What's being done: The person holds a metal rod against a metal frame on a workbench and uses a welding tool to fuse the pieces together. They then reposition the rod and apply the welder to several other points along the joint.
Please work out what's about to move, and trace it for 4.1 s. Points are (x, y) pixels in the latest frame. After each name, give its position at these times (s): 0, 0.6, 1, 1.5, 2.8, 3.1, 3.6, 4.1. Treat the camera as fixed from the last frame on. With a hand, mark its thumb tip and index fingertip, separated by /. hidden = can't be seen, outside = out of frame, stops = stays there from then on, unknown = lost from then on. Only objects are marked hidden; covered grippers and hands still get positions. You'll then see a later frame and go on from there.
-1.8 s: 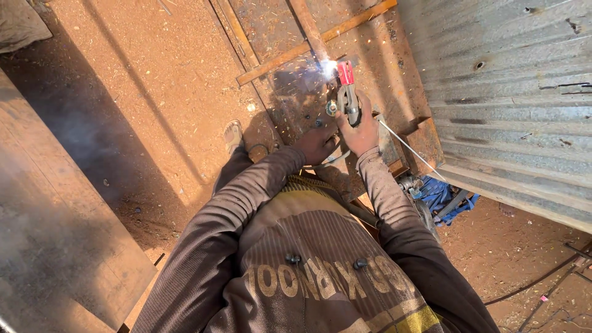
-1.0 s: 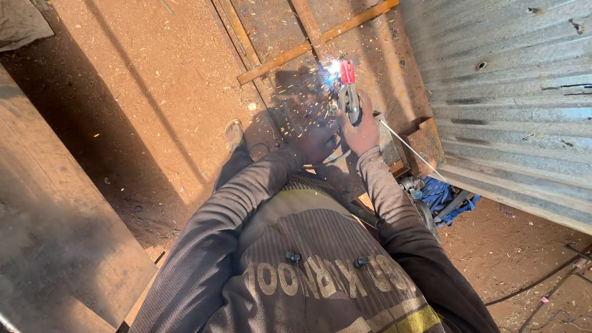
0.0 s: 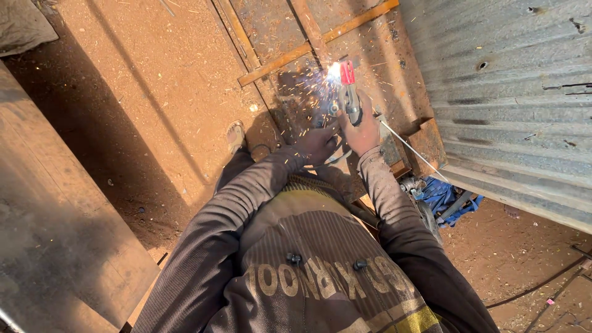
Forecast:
red-jawed welding electrode holder: (351, 91) (350, 91) (348, 90) (348, 91) (347, 91) (347, 91) (383, 97) (410, 126)
right hand: (338, 113)/(360, 90) (338, 112)/(360, 90) (336, 112)/(359, 89) (336, 111)/(359, 89) (335, 111)/(357, 89) (335, 112)/(356, 89) (368, 110)/(371, 100) (399, 109)/(398, 109)

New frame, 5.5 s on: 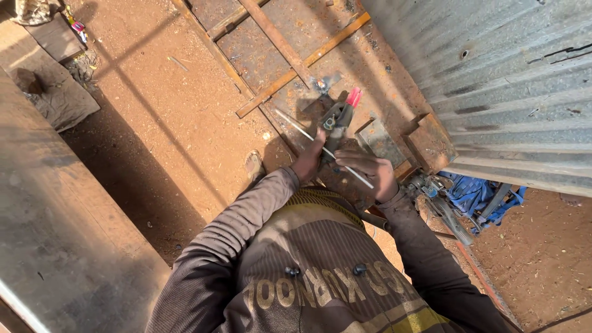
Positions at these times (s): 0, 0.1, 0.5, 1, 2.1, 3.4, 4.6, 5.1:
red-jawed welding electrode holder: (342, 117) (340, 114) (364, 124) (370, 120) (333, 149) (344, 161) (390, 197) (386, 182)
long thin welding electrode: (325, 149) (318, 141) (337, 141) (302, 99) (234, 106) (253, 110) (353, 123) (347, 113)
left hand: (323, 139)/(333, 145) (320, 135)/(327, 140) (345, 150)/(341, 153) (294, 112)/(300, 100) (237, 116)/(249, 108) (254, 116)/(269, 112) (363, 184)/(381, 172) (396, 207)/(403, 199)
right hand: (345, 168)/(340, 157) (346, 171)/(342, 154) (350, 129)/(340, 141) (351, 136)/(366, 127) (324, 156)/(342, 138) (339, 159)/(353, 149) (371, 223)/(408, 178) (371, 208)/(394, 165)

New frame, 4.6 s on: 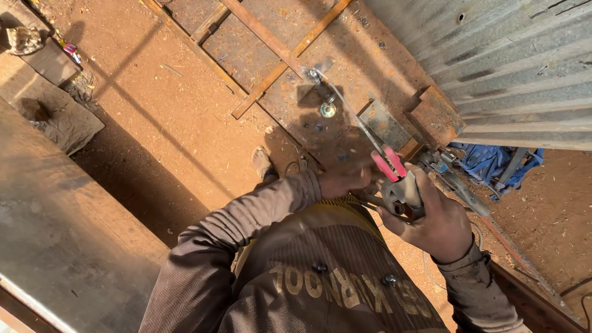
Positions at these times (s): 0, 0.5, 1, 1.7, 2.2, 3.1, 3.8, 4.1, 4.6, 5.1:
red-jawed welding electrode holder: (399, 185) (393, 169) (388, 168) (373, 192) (372, 185) (364, 183) stops
long thin welding electrode: (352, 114) (344, 104) (344, 101) (337, 118) (335, 114) stops
left hand: (370, 174)/(387, 158) (406, 193)/(413, 183) (400, 194)/(408, 184) (268, 49)/(279, 35) (273, 43)/(277, 34) (268, 50)/(283, 30) (267, 52)/(282, 33) stops
right hand: (383, 213)/(414, 164) (381, 197)/(399, 152) (370, 196)/(393, 156) (350, 214)/(378, 179) (349, 210)/(378, 175) (347, 206)/(373, 169) (347, 210)/(375, 169) (348, 209)/(375, 169) (345, 207)/(370, 170) (349, 207)/(374, 167)

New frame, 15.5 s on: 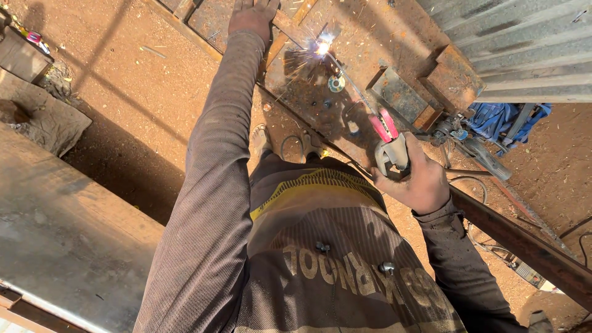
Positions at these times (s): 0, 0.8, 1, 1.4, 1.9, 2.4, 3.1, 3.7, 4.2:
red-jawed welding electrode holder: (391, 144) (392, 143) (392, 144) (395, 143) (434, 149) (422, 159) (398, 179) (401, 162) (389, 163)
long thin welding electrode: (352, 82) (355, 83) (354, 83) (356, 80) (406, 76) (403, 85) (399, 103) (394, 89) (399, 86)
long rusty metal rod: (280, 21) (280, 21) (280, 21) (280, 21) (277, 21) (265, 11) outside outside outside
left hand: (263, 16)/outside (263, 19)/outside (262, 19)/outside (264, 22)/outside (271, 21)/(275, 1) (266, 17)/(277, 4) (264, 4)/outside (255, 11)/outside (251, 13)/outside
right hand: (373, 175)/(402, 131) (374, 172)/(403, 130) (374, 173)/(402, 131) (377, 169)/(405, 133) (399, 169)/(429, 150) (386, 175)/(414, 163) (362, 188)/(391, 180) (370, 174)/(396, 163) (354, 168)/(383, 165)

